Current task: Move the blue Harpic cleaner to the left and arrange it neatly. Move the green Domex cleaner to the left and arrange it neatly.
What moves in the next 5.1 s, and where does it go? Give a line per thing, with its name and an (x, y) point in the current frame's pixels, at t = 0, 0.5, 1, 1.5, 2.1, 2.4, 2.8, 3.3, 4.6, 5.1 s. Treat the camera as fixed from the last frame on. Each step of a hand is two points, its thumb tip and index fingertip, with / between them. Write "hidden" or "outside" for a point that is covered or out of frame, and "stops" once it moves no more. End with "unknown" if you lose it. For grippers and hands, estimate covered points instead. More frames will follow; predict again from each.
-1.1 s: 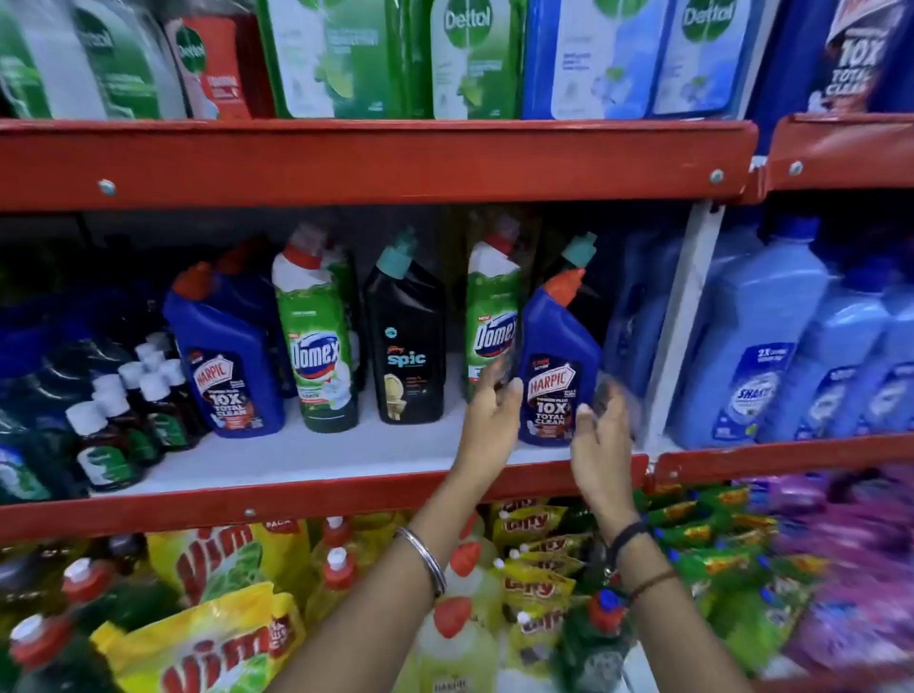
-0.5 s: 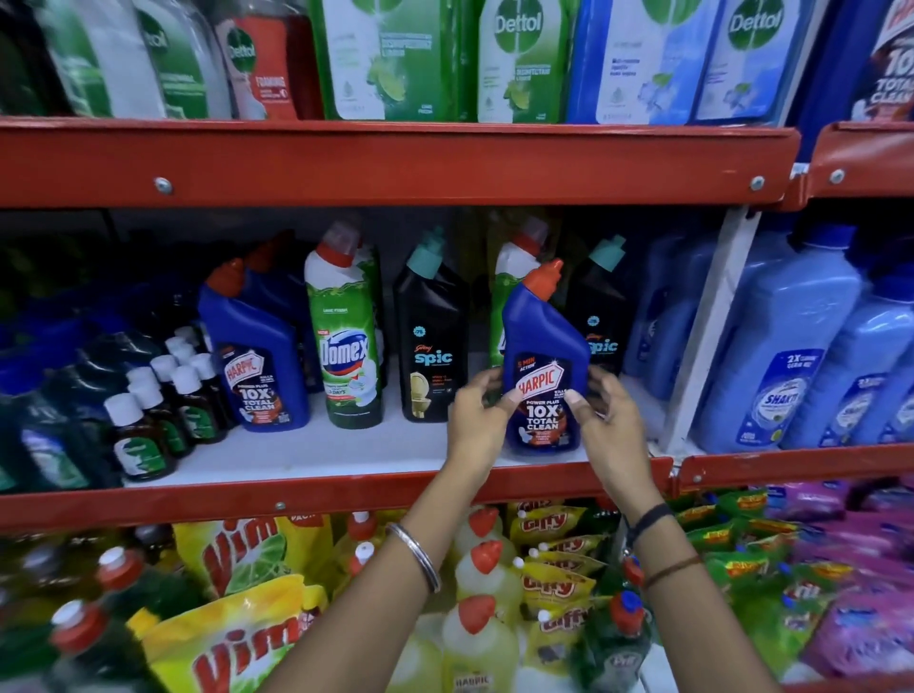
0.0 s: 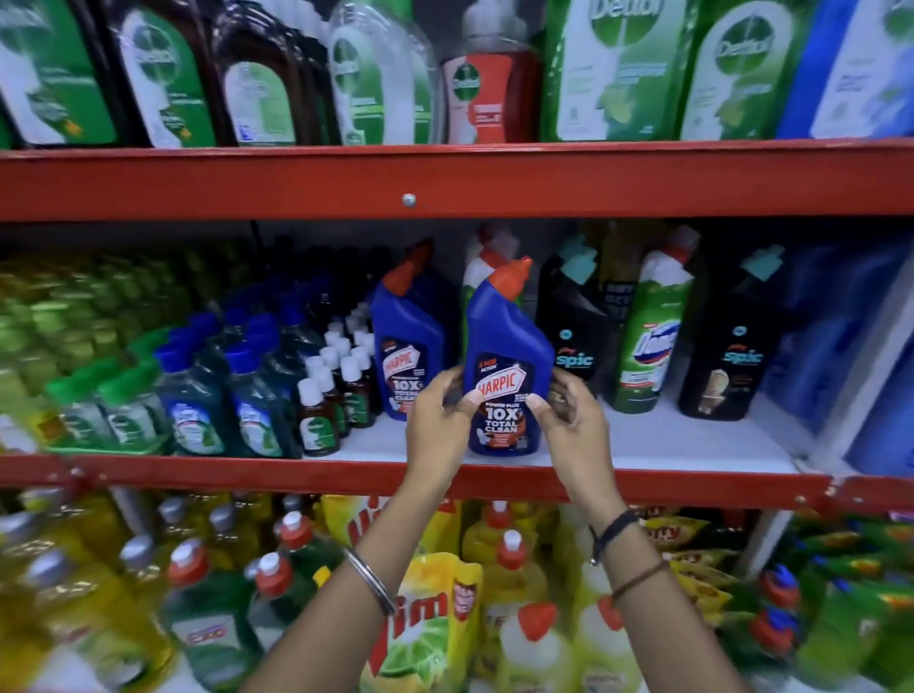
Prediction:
blue Harpic cleaner bottle: (506, 369) (397, 371) stops
green Domex cleaner bottle: (654, 327) (654, 327) (654, 327) (654, 327) (654, 317) (655, 328) (642, 346) (507, 350) (492, 355) (492, 355)
left hand: (482, 389)/(478, 369) (367, 395)/(366, 372) (381, 410)/(361, 375) (573, 376)/(580, 349) (637, 363)/(617, 348) (639, 364)/(629, 357) (622, 390)/(612, 370) (495, 401)/(493, 378) (587, 403)/(570, 359) (701, 375)/(686, 352)
right hand: (529, 394)/(540, 367) (416, 399)/(433, 374) (430, 403)/(436, 379) (638, 374)/(637, 363) (656, 374)/(672, 332) (675, 371)/(670, 339) (656, 395)/(658, 367) (527, 395)/(533, 367) (603, 395)/(603, 376) (752, 374)/(781, 358)

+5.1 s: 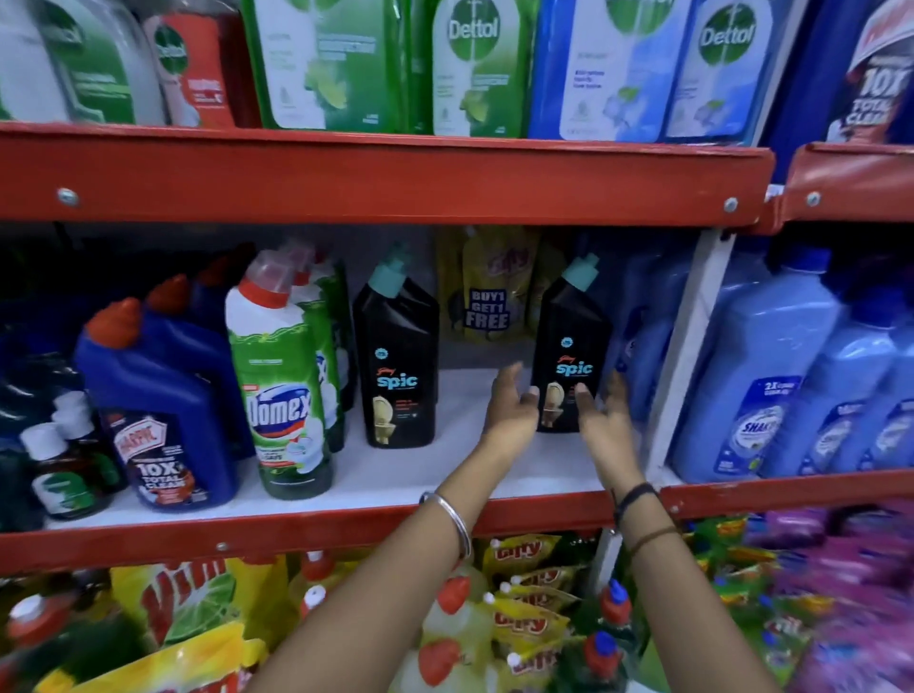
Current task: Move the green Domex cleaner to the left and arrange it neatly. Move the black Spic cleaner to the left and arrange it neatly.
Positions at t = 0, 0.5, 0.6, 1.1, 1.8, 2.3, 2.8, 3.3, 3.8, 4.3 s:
green Domex cleaner bottle: (278, 386) (278, 386) (278, 386) (278, 386) (278, 386) (278, 386) (278, 386) (264, 387) (254, 396) (233, 399)
black Spic cleaner bottle: (571, 351) (562, 355) (549, 352) (419, 368) (393, 391) stops
left hand: (532, 389)/(523, 365) (534, 392)/(530, 373) (523, 395)/(521, 374) (387, 418)/(386, 382) (358, 455)/(345, 390) (351, 461)/(341, 388) (260, 458)/(281, 402) (170, 445)/(225, 381) (164, 452)/(223, 387) (14, 467)/(80, 403)
right hand: (581, 386)/(612, 367) (568, 390)/(592, 365) (558, 390)/(579, 364) (429, 412)/(452, 379) (436, 410)/(429, 395) (439, 415)/(414, 410) (357, 469)/(351, 431) (283, 436)/(307, 397) (290, 440)/(306, 399) (138, 487)/(194, 427)

